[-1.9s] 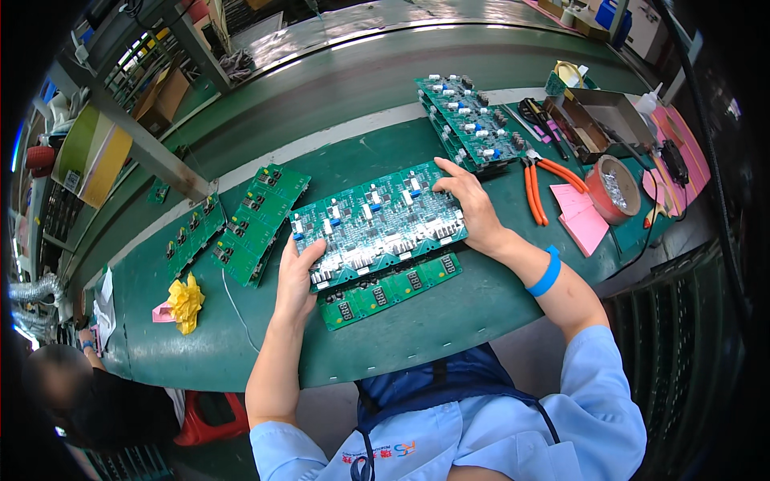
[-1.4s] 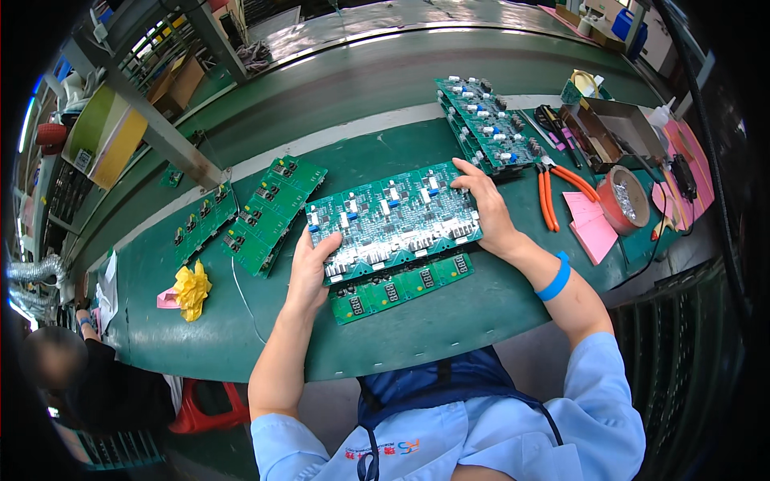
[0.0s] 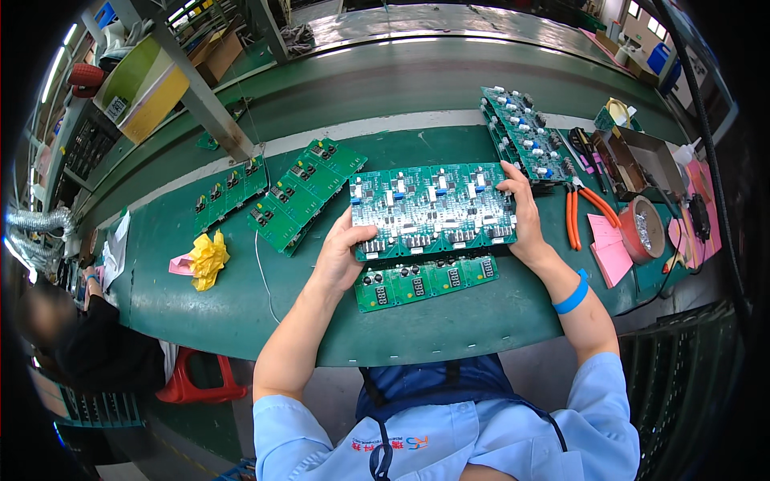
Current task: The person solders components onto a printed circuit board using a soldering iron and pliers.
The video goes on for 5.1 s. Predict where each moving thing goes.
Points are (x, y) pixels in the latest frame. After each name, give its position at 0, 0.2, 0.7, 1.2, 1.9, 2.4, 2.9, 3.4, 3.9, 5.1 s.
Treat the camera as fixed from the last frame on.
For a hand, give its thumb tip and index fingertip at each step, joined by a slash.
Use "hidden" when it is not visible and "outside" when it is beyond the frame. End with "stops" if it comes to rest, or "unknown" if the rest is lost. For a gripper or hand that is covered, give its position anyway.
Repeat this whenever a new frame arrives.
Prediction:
left hand: (377, 228)/(381, 198) (374, 228)/(379, 194) (352, 213)/(373, 187) (350, 211)/(372, 188) (369, 221)/(377, 188) stops

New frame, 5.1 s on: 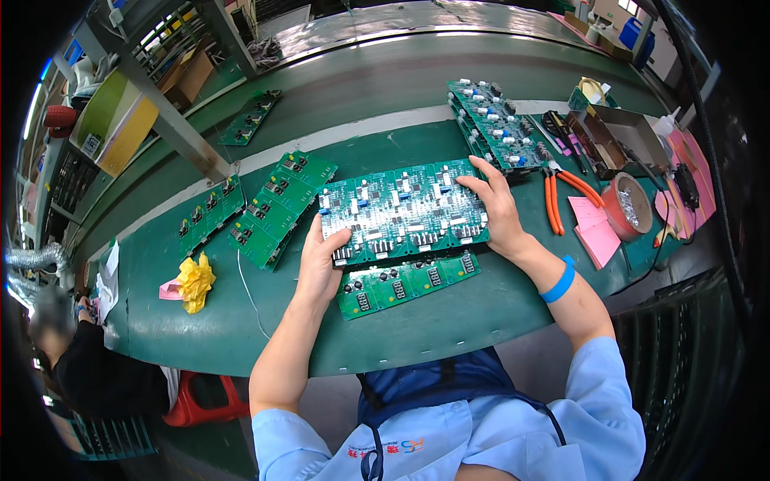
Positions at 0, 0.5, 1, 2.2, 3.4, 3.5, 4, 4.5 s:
green circuit board panel with blue and white components: (403, 212) (404, 212) (405, 211) (405, 211) (504, 110) (500, 111) (498, 122) (502, 118)
green circuit board panel with digit displays: (250, 118) (250, 118) (250, 118) (250, 118) (250, 118) (250, 118) (250, 118) (334, 67)
right hand: (468, 204)/(462, 179) (470, 202)/(463, 180) (469, 202)/(463, 180) (468, 202)/(467, 172) (540, 156)/(528, 135) (536, 157)/(525, 138) (529, 167)/(520, 147) (524, 182)/(535, 138)

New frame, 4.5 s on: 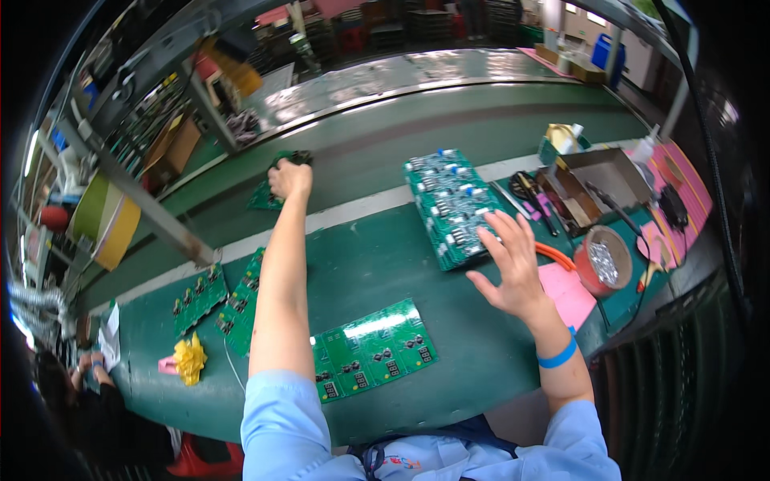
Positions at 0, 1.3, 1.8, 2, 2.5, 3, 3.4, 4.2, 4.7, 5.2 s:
green circuit board panel with digit displays: (278, 180) (314, 165) (285, 341) (285, 380) (295, 360) (300, 357) (297, 361) (293, 380) (316, 375) (298, 380)
left hand: (300, 166)/(284, 163) (266, 170)/(275, 168) (262, 318)/(276, 303) (287, 334)/(301, 321) (295, 340)/(302, 320) (297, 347)/(300, 316) (297, 351)/(298, 316) (287, 339)/(293, 321) unknown
right hand: (475, 272)/(479, 231) (430, 306)/(433, 289) (421, 295)/(420, 257) (418, 277)/(395, 270) (422, 285)/(401, 282) (422, 286)/(400, 283) (421, 289)/(398, 284) (413, 362)/(380, 329) (411, 381)/(379, 336) (407, 365)/(374, 330)

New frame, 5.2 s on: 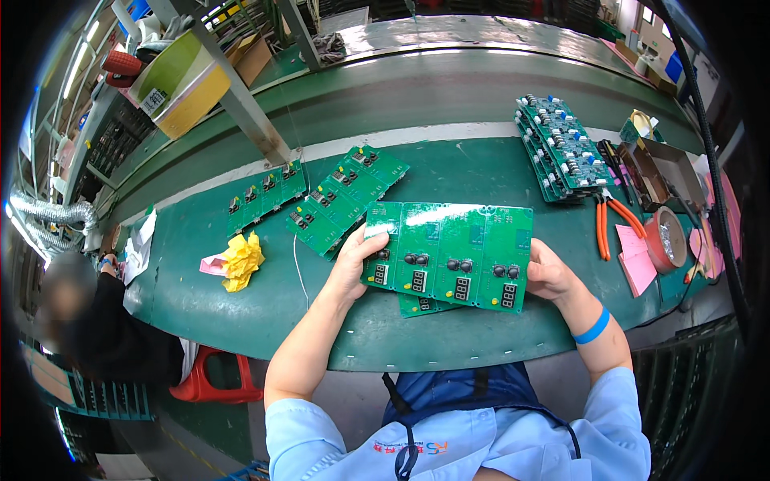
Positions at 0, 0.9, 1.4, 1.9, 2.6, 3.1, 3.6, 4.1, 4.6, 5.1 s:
green circuit board panel with digit displays: (445, 254) (441, 235) (441, 233) (439, 230) (443, 227) (448, 226) (451, 227) (453, 227) (456, 227) (459, 218)
left hand: (387, 234)/(396, 220) (373, 233)/(381, 215) (358, 227)/(377, 218) (357, 229)/(373, 211) (357, 234)/(370, 213) (370, 235)/(380, 211) (381, 237)/(391, 213) (376, 242)/(389, 211) (379, 240)/(393, 212) (383, 231)/(391, 212)
right hand: (532, 269)/(487, 238) (521, 237)/(487, 227) (523, 229)/(493, 224) (523, 228)/(490, 220) (527, 217)/(498, 217) (528, 213)/(500, 214) unknown

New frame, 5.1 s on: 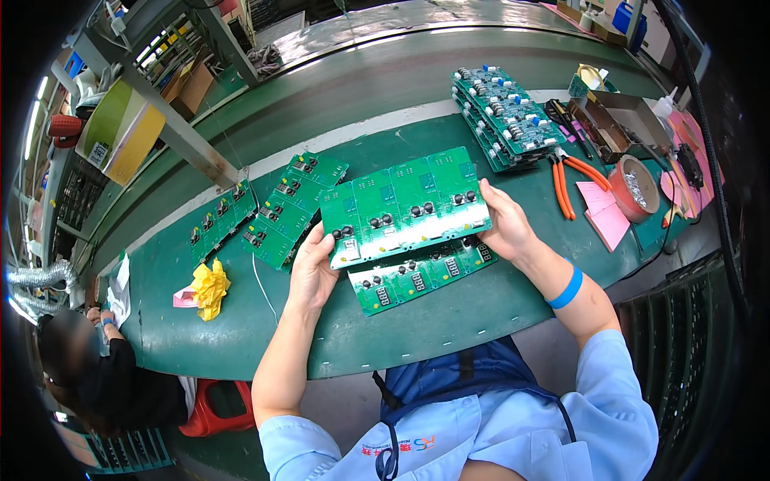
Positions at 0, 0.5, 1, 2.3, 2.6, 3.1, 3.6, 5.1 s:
green circuit board panel with digit displays: (404, 207) (404, 206) (408, 206) (411, 202) (414, 201) (413, 203) (411, 214) (390, 178)
left hand: (330, 235)/(338, 214) (331, 236)/(337, 214) (338, 245)/(338, 213) (352, 258)/(344, 210) (353, 261)/(350, 211) (343, 255)/(347, 213) (313, 225)/(348, 219) (370, 183)/(389, 181)
right hand: (486, 180)/(459, 183) (482, 182)/(455, 186) (486, 176)/(457, 179) (492, 171)/(464, 171) (492, 171)/(465, 173) (486, 171)/(460, 176) (486, 175)/(466, 177) (447, 159)/(429, 161)

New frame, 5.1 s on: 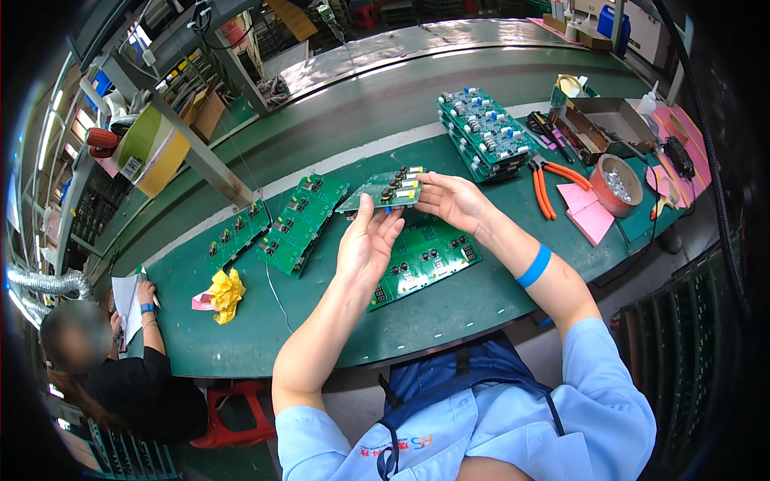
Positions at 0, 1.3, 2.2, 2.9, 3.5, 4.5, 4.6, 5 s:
green circuit board panel with digit displays: (383, 192) (396, 188) (396, 184) (396, 177) (378, 154) (426, 239) stops
left hand: (364, 196)/(382, 195) (391, 195)/(402, 189) (393, 195)/(401, 190) (381, 214)/(392, 205) (359, 229)/(362, 219) (357, 234)/(375, 226) stops
right hand: (432, 174)/(417, 177) (436, 175)/(424, 169) (434, 176)/(422, 167) (434, 177)/(425, 161) (491, 135)/(449, 152) (479, 182)/(460, 180) unknown

